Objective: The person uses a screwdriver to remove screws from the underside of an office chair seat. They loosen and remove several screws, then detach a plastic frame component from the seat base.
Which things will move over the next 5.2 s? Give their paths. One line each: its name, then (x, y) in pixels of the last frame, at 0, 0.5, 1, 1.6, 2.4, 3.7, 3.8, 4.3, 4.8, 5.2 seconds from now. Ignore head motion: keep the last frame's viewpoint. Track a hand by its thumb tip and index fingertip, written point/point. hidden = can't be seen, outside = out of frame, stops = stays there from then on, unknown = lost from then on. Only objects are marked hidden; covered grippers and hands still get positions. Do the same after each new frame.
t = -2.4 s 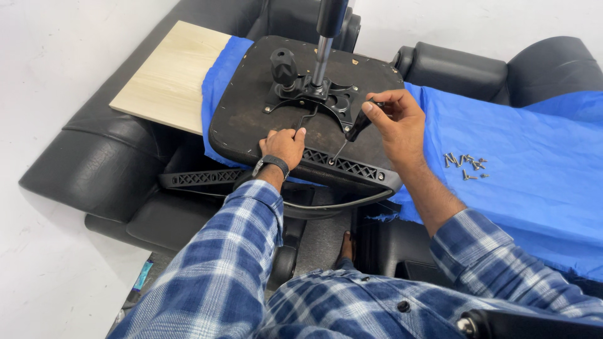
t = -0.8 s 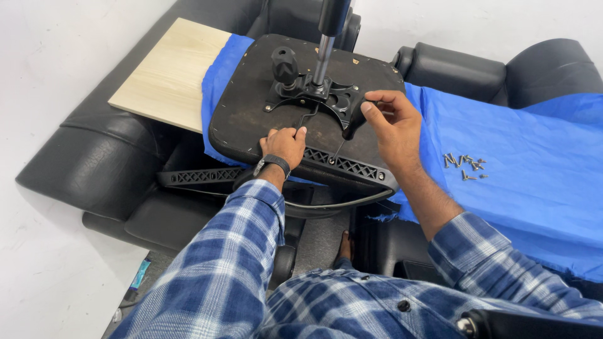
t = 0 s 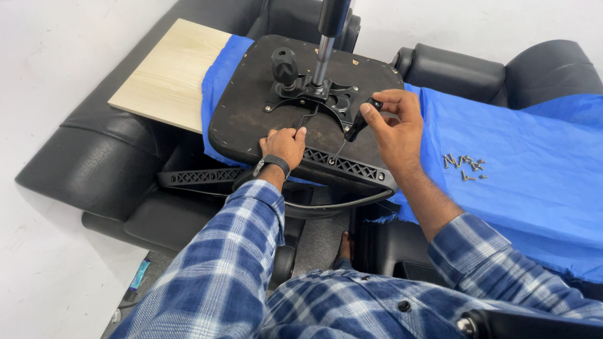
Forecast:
right hand: (367, 109)/(376, 99) (364, 110)/(375, 105) (374, 109)/(374, 95) (356, 113)/(364, 102) (366, 113)/(374, 99) (367, 110)/(372, 96) (365, 112)/(369, 97) (365, 112)/(372, 101) stops

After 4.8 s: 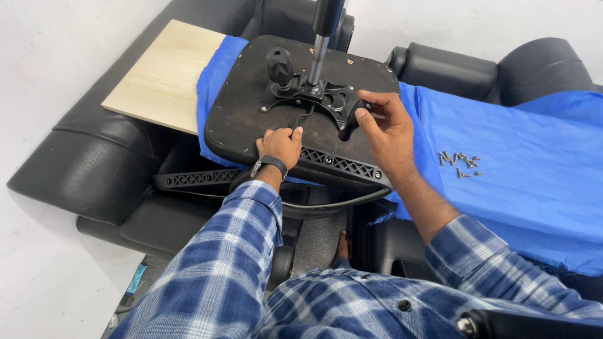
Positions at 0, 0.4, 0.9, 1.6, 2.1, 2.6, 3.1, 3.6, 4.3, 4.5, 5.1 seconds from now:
right hand: (357, 114)/(365, 100) (363, 112)/(368, 98) (361, 112)/(366, 99) (370, 110)/(375, 98) (362, 107)/(374, 99) stops

